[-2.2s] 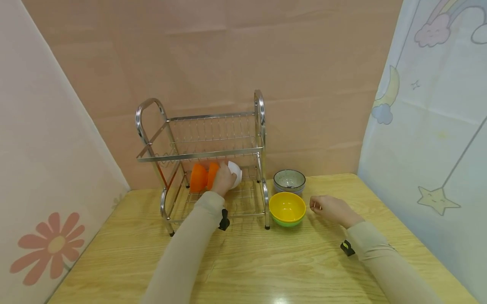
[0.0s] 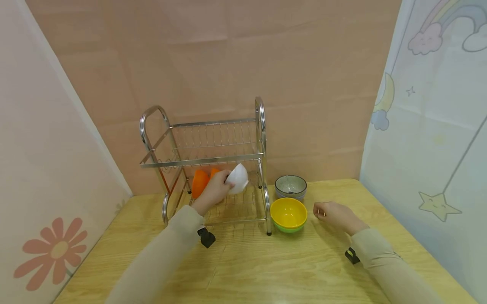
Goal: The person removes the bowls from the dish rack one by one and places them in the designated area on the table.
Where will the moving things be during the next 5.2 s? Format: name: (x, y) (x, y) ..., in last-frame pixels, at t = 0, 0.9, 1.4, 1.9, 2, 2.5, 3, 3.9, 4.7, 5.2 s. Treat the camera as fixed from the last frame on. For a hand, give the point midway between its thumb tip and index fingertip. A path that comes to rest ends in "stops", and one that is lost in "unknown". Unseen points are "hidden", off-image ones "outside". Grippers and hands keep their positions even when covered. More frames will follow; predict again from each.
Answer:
white bowl: (237, 179) (250, 202) (266, 222) (269, 235) (269, 235) (269, 232) (266, 227) stops
left hand: (238, 181) (252, 225) (260, 245) (262, 254) (262, 255) (262, 252) stops
right hand: (322, 218) (320, 219) (320, 219) (321, 218) (321, 215) (311, 188) (277, 229) (273, 254) stops

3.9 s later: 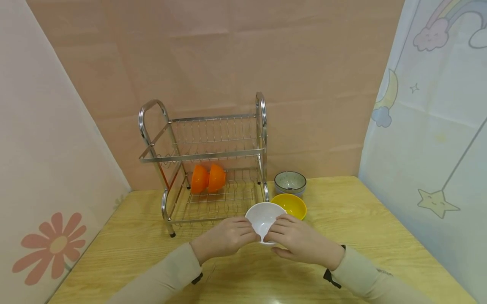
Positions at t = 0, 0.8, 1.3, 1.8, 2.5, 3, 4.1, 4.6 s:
white bowl: (266, 223) (267, 223) (266, 225) (265, 225) (266, 223) (281, 202) (326, 167) (324, 179)
left hand: (261, 243) (262, 244) (261, 245) (252, 220) (236, 251) (237, 251) (240, 251) (241, 251)
right hand: (273, 250) (273, 247) (272, 249) (274, 248) (275, 246) (284, 224) (324, 175) (321, 185)

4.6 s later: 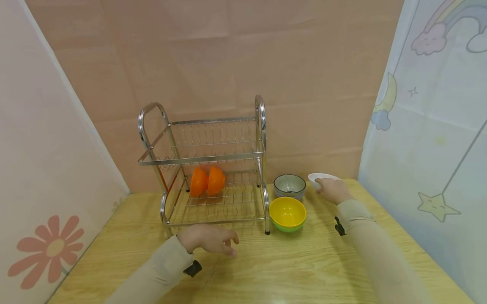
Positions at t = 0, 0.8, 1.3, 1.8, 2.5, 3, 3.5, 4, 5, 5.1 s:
left hand: (241, 255) (240, 256) (239, 256) (239, 257) (241, 257) (241, 258) (241, 258) (240, 258) (218, 180) (215, 176)
right hand: (321, 188) (319, 191) (321, 195) (319, 190) (301, 187) (287, 204) (311, 196) (315, 207) (317, 211) (317, 211)

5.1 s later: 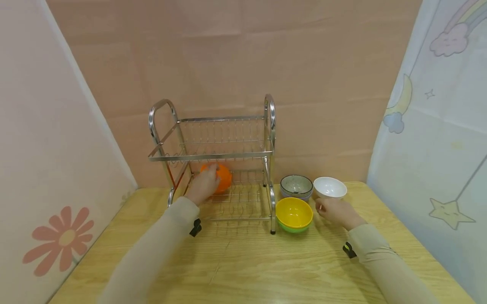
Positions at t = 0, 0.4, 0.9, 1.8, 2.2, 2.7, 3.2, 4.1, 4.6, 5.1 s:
orange bowl: (224, 178) (224, 178) (223, 178) (224, 176) (230, 177) (240, 188) (254, 203) (261, 219) (263, 216) (261, 214)
left hand: (222, 174) (221, 173) (223, 174) (223, 172) (229, 176) (242, 199) (254, 224) (259, 240) (261, 235) (259, 233)
right hand: (324, 212) (326, 212) (324, 212) (324, 211) (325, 212) (322, 213) (324, 213) (324, 204) (284, 206) (269, 236)

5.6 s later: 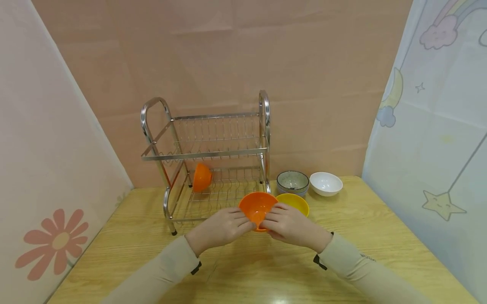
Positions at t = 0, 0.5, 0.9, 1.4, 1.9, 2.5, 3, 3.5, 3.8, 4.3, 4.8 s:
orange bowl: (259, 211) (259, 212) (260, 212) (260, 213) (263, 211) (287, 198) (321, 171) (328, 172) (327, 175) (328, 178) (327, 180)
left hand: (256, 232) (257, 232) (238, 195) (240, 236) (241, 249) stops
right hand: (268, 231) (268, 231) (271, 232) (271, 232) (273, 230) (295, 219) (322, 187) (328, 182) stops

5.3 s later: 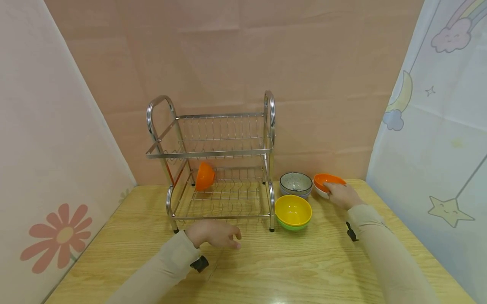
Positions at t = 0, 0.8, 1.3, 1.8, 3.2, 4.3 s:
left hand: (244, 249) (245, 249) (245, 250) (245, 249) (210, 166) unknown
right hand: (332, 190) (328, 188) (327, 191) (326, 188) (323, 211) (326, 207)

